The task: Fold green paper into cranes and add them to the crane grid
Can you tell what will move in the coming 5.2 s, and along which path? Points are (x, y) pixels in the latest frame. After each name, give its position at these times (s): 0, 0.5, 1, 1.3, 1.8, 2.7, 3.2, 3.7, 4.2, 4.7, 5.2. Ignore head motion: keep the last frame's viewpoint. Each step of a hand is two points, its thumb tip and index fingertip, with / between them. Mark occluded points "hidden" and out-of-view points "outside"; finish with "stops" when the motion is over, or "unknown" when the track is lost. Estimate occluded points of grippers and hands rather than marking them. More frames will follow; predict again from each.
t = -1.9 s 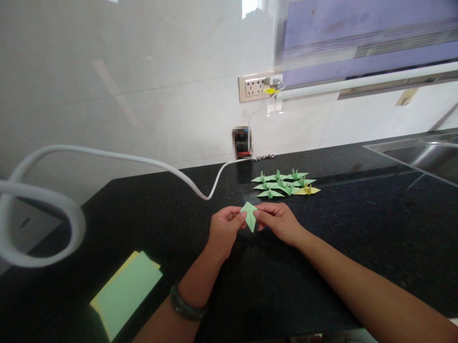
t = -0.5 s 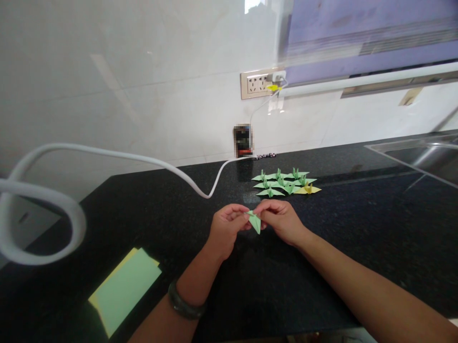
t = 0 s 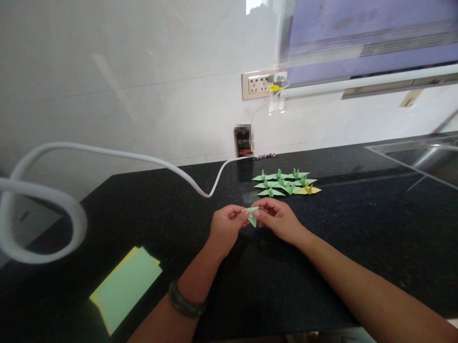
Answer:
partly folded green origami paper: (252, 215) (252, 218) (253, 221) (252, 222) (255, 224) (249, 214) (251, 214) (251, 215) (251, 215) (253, 224) (252, 220)
left hand: (250, 212)/(250, 213) (250, 215)/(250, 213) (250, 215)/(252, 217) (250, 215)/(251, 216) (257, 222)/(257, 227) (248, 213)/(253, 218) (242, 207)/(251, 214) (250, 212)/(249, 212) (249, 212)/(248, 209) (251, 217)/(247, 215) (250, 212)/(251, 216)
right hand: (256, 213)/(252, 210) (255, 214)/(253, 216) (255, 215)/(254, 219) (255, 215)/(254, 219) (254, 215)/(256, 220) (256, 217)/(249, 206) (254, 215)/(258, 216) (254, 214)/(256, 219) (255, 212)/(253, 212) stops

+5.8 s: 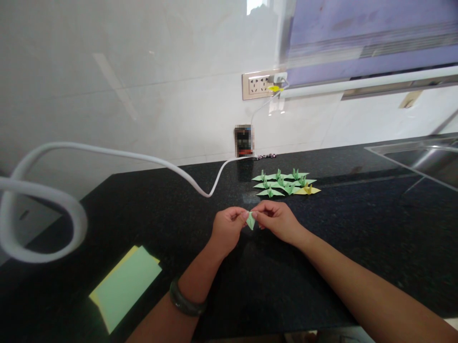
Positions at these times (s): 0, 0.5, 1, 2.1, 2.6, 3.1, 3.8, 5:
partly folded green origami paper: (250, 220) (252, 224) (252, 219) (246, 211) (249, 214) stops

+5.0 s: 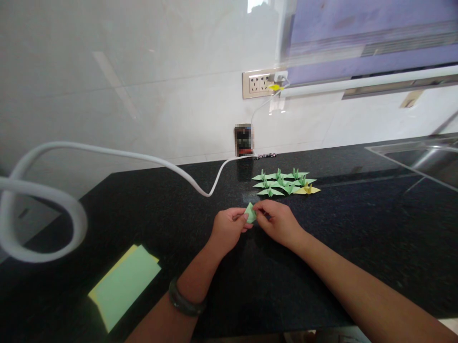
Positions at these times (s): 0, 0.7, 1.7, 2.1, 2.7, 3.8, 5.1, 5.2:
partly folded green origami paper: (250, 212) (251, 207) (251, 211) (247, 212) (250, 204) (246, 211) (250, 223) (250, 223)
left hand: (251, 215)/(252, 211) (249, 217)/(249, 203) (252, 213)/(253, 208) (252, 214)/(253, 206) (242, 206)/(250, 206) (243, 208)/(250, 206) (248, 211)/(250, 214) (248, 211)/(250, 215)
right hand: (259, 213)/(254, 212) (259, 205)/(258, 209) (259, 209)/(253, 219) (253, 219)/(245, 214) (255, 215)/(249, 204) (254, 208)/(251, 212) (252, 217)/(256, 222) (252, 218)/(256, 222)

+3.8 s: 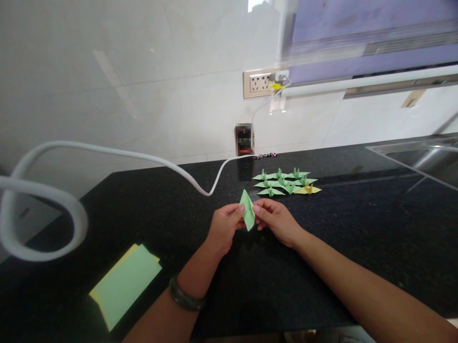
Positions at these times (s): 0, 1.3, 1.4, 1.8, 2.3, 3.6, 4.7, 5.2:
partly folded green origami paper: (247, 211) (251, 223) (251, 223) (257, 226) (244, 207) (250, 209) (250, 214) (252, 217)
left hand: (244, 208)/(250, 206) (249, 211)/(250, 214) (249, 211)/(251, 215) (254, 216)/(249, 217) (240, 204)/(235, 204) (253, 213)/(250, 200) (254, 213)/(254, 206) (256, 216)/(258, 208)
right hand: (255, 208)/(252, 211) (252, 217)/(256, 222) (253, 218)/(256, 222) (256, 219)/(259, 221) (254, 222)/(252, 215) (257, 206)/(257, 205) (256, 208)/(254, 210) (256, 209)/(253, 207)

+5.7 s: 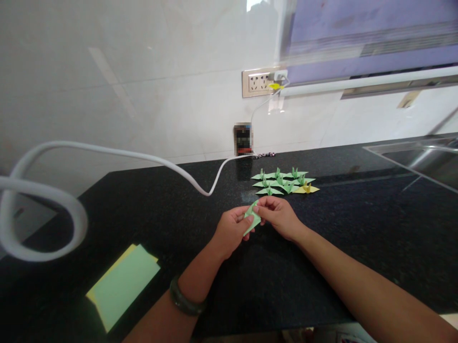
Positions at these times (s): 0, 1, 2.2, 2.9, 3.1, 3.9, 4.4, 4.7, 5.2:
left hand: (255, 216)/(259, 209) (252, 219)/(256, 205) (253, 215)/(259, 208) (254, 214)/(252, 204) (257, 217)/(254, 205) (256, 216)/(255, 214) (254, 215)/(253, 217) (252, 213)/(252, 217) (252, 219)/(252, 222)
right hand: (255, 208)/(256, 210) (260, 207)/(257, 208) (259, 203)/(258, 207) (254, 210)/(255, 210) (251, 216)/(251, 213) (255, 208)/(254, 211) (264, 196)/(258, 203) (257, 206)/(253, 204) (260, 210)/(258, 210)

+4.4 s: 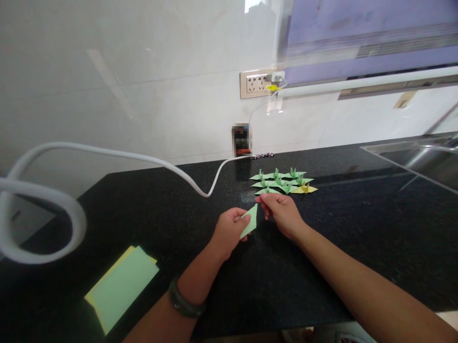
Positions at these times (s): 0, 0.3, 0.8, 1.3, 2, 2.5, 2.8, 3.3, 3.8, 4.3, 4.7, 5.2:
left hand: (253, 215)/(251, 218) (251, 213)/(251, 217) (250, 219)/(251, 222) (248, 216)/(248, 218) (250, 217)/(250, 219) (249, 215)/(248, 217) (250, 215)/(249, 217) (252, 216)/(249, 211) (249, 211)/(248, 216) (250, 213)/(249, 221) (248, 212)/(250, 220) (244, 208)/(241, 211)
right hand: (263, 196)/(256, 204) (256, 206)/(252, 204) (259, 210)/(257, 210) (257, 203)/(259, 213) (257, 206)/(258, 213) (260, 197)/(255, 210) (252, 211)/(253, 214) (252, 211)/(256, 218) (251, 213)/(257, 219) (253, 209)/(258, 216) (251, 212)/(250, 214) (254, 209)/(254, 212)

